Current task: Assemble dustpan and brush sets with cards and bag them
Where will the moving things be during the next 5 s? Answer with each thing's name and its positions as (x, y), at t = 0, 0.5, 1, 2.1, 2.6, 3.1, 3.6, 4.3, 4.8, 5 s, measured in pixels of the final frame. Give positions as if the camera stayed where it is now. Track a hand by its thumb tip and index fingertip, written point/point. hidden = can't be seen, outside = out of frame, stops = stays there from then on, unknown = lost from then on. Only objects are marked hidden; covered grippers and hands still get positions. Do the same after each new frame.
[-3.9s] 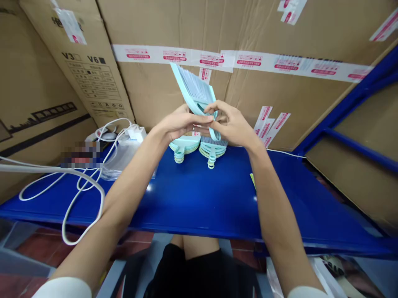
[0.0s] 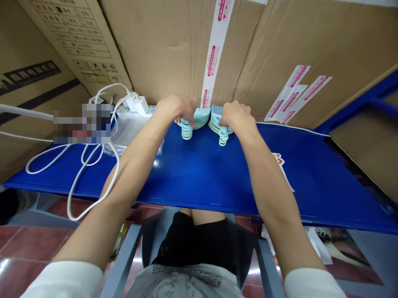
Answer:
light blue hand brush: (217, 117) hidden hidden (227, 118) stops
left hand: (194, 128)/(191, 117) (191, 128)/(192, 117) (193, 126)/(194, 115) (201, 149)/(203, 151) (201, 159)/(203, 159) (202, 159)/(204, 159) (189, 130)/(187, 122) (189, 128)/(187, 123) (189, 127)/(185, 128) (189, 127)/(186, 129)

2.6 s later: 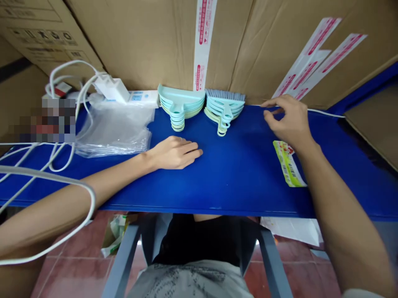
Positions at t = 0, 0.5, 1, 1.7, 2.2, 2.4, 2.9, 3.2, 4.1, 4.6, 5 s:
left hand: (198, 155)/(201, 155) (199, 155)/(202, 155) (181, 120)/(178, 110) (181, 118)/(179, 112) (181, 117)/(177, 118) (181, 117)/(177, 119) (181, 118)/(179, 117) (181, 118)/(179, 117) (181, 118)/(180, 115) (183, 121)/(179, 118) (183, 122)/(178, 117)
right hand: (269, 112)/(260, 105) (275, 108)/(267, 110) (279, 107)/(270, 109) (284, 105)/(274, 108) (279, 110)/(270, 111) (278, 110)/(269, 112) (277, 110)/(269, 112) (276, 112)/(268, 113) (276, 111)/(268, 113) (278, 108)/(269, 110) (276, 107)/(269, 109)

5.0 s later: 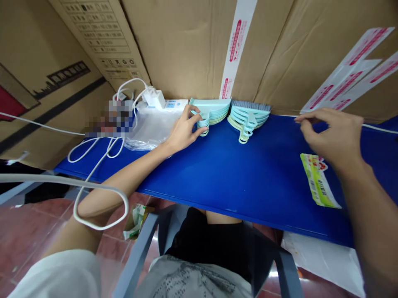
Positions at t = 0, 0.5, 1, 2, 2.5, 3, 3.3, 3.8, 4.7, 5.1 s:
light blue dustpan: (210, 108) (209, 108) (210, 108) (253, 197) (277, 176) (265, 175) (211, 173) (207, 164) (209, 161) (208, 160)
light blue dustpan: hidden hidden hidden (309, 245) (349, 214) (349, 214) (300, 188) (276, 174) (274, 172) (272, 171)
left hand: (206, 128)/(201, 124) (206, 128)/(201, 125) (206, 128)/(200, 119) (224, 248)/(235, 257) (278, 233)/(271, 222) (227, 222)/(246, 230) (189, 212)/(204, 213) (192, 201)/(201, 199) (195, 198)/(202, 193) (195, 196)/(201, 193)
right hand: (300, 119)/(293, 121) (299, 122)/(290, 125) (299, 123)/(290, 125) (316, 119)/(303, 121) (317, 119)/(303, 122) (310, 121)/(298, 123) (260, 166)/(254, 150) stops

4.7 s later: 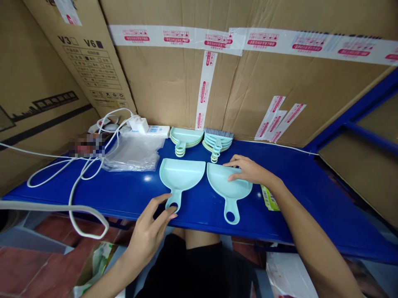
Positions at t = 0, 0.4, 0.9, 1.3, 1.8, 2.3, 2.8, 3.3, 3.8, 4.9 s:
left hand: (170, 212)/(177, 207) (170, 210)/(176, 207) (170, 210)/(175, 207) (170, 210)/(176, 206) (170, 210)/(175, 207) (170, 211)/(176, 207) (170, 214)/(170, 195) (205, 103)/(209, 111) (189, 107)/(191, 108) (164, 132)/(166, 134)
right hand: (225, 180)/(222, 166) (225, 179)/(221, 166) (225, 176)/(222, 165) (225, 177)/(222, 167) (225, 177)/(223, 167) (226, 176)/(225, 168) (226, 176)/(225, 168) (227, 165)/(226, 162) (220, 170)/(215, 166) (224, 157)/(221, 160)

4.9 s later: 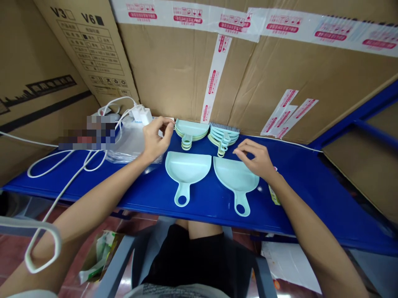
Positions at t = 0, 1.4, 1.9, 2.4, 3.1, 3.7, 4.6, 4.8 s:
light blue hand brush: (224, 134) (188, 148) (186, 164) (236, 177) stops
light blue hand brush: hidden (185, 156) (185, 169) (185, 169) (185, 169) (186, 168) stops
left hand: (173, 124)/(175, 127) (150, 113)/(154, 116) (154, 115)/(157, 118) (159, 119)/(161, 121) (162, 122)/(165, 124) (167, 124)/(169, 127) stops
right hand: (234, 152)/(230, 155) (191, 172)/(189, 181) (182, 194)/(191, 196) (245, 208)/(243, 209) (197, 211)/(190, 195) (186, 198)/(180, 186) (177, 214)/(180, 195) (210, 219)/(213, 188)

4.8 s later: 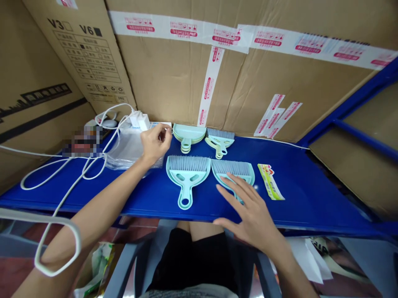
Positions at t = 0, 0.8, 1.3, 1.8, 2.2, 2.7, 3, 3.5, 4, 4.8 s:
left hand: (168, 131)/(169, 133) (170, 133)/(172, 134) (171, 133)/(173, 134) (174, 135)/(176, 136) (175, 135)/(177, 137) (175, 136)/(177, 137) (175, 135)/(176, 136) (179, 141)/(182, 142) stops
right hand: (213, 217)/(214, 187) (228, 201)/(227, 183) (229, 212)/(229, 186) (232, 210)/(227, 189) (235, 208)/(232, 189) (207, 217)/(201, 192) (176, 214)/(178, 185) (217, 151)/(215, 144) (215, 156)/(214, 153) (260, 154)/(264, 153)

